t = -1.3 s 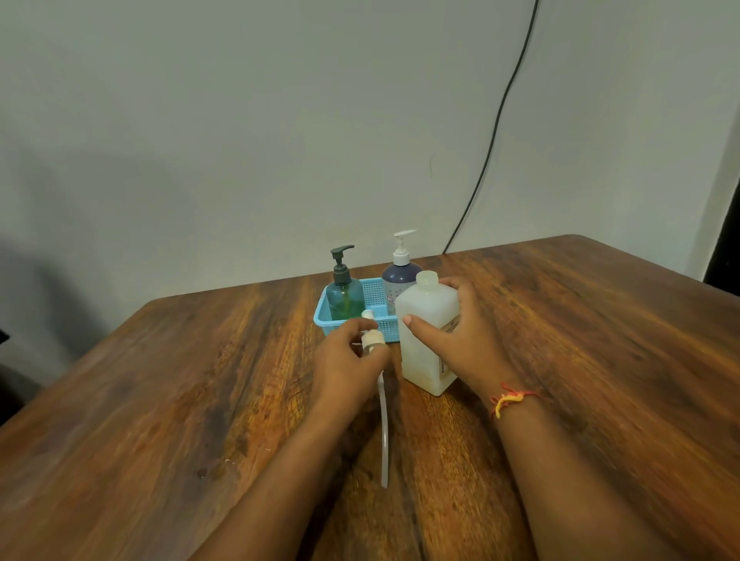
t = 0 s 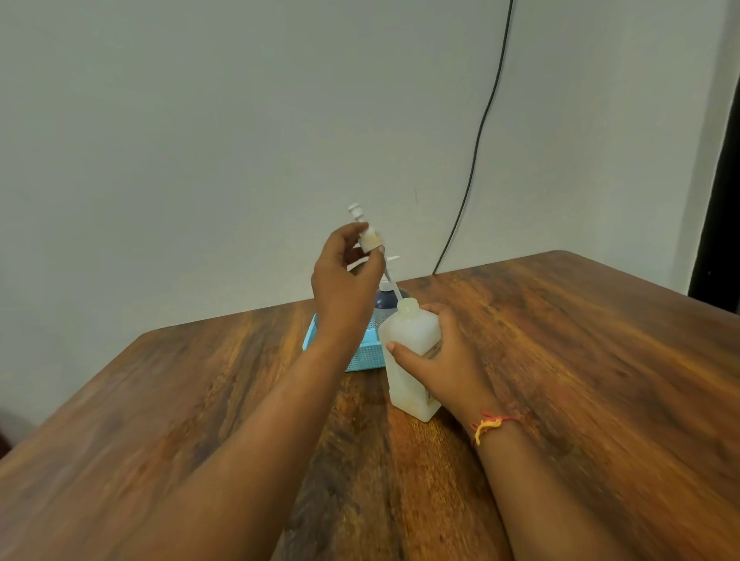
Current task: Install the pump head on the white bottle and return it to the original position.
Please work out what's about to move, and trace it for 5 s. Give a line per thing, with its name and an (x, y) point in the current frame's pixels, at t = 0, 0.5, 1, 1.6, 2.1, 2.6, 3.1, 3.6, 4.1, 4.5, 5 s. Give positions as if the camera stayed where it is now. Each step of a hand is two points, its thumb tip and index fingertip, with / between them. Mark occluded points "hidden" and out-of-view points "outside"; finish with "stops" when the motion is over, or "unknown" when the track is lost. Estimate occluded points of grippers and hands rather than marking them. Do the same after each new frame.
white pump head with dip tube: (370, 239) (405, 295) (399, 299) (404, 300) stops
left hand: (379, 256)/(366, 231) (415, 301)/(406, 288) (424, 305)/(394, 295) (412, 308)/(402, 291) (425, 311)/(397, 292) (397, 309)/(404, 285) (416, 310)/(385, 279) (424, 309)/(390, 280) (419, 307)/(396, 283) (406, 309)/(388, 283) (418, 309)/(390, 292)

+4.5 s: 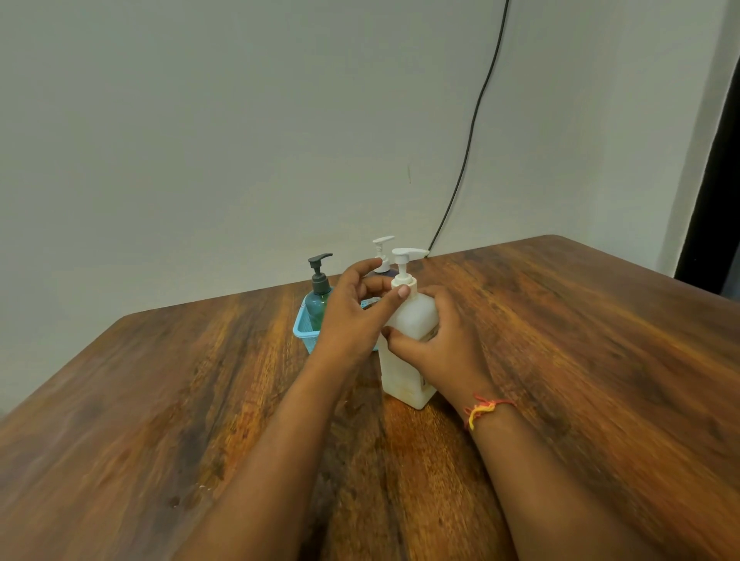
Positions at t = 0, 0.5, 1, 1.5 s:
translucent white square bottle: (409, 347) (410, 348) (410, 342) (504, 276)
white pump head with dip tube: (404, 282) (401, 283) (406, 281) (508, 215)
left hand: (403, 289)/(384, 262) (416, 289)/(387, 271) (393, 342)/(375, 319) (492, 290)/(479, 273)
right hand: (383, 330)/(413, 287) (382, 333)/(412, 288) (396, 367)/(416, 305) (497, 289)/(517, 261)

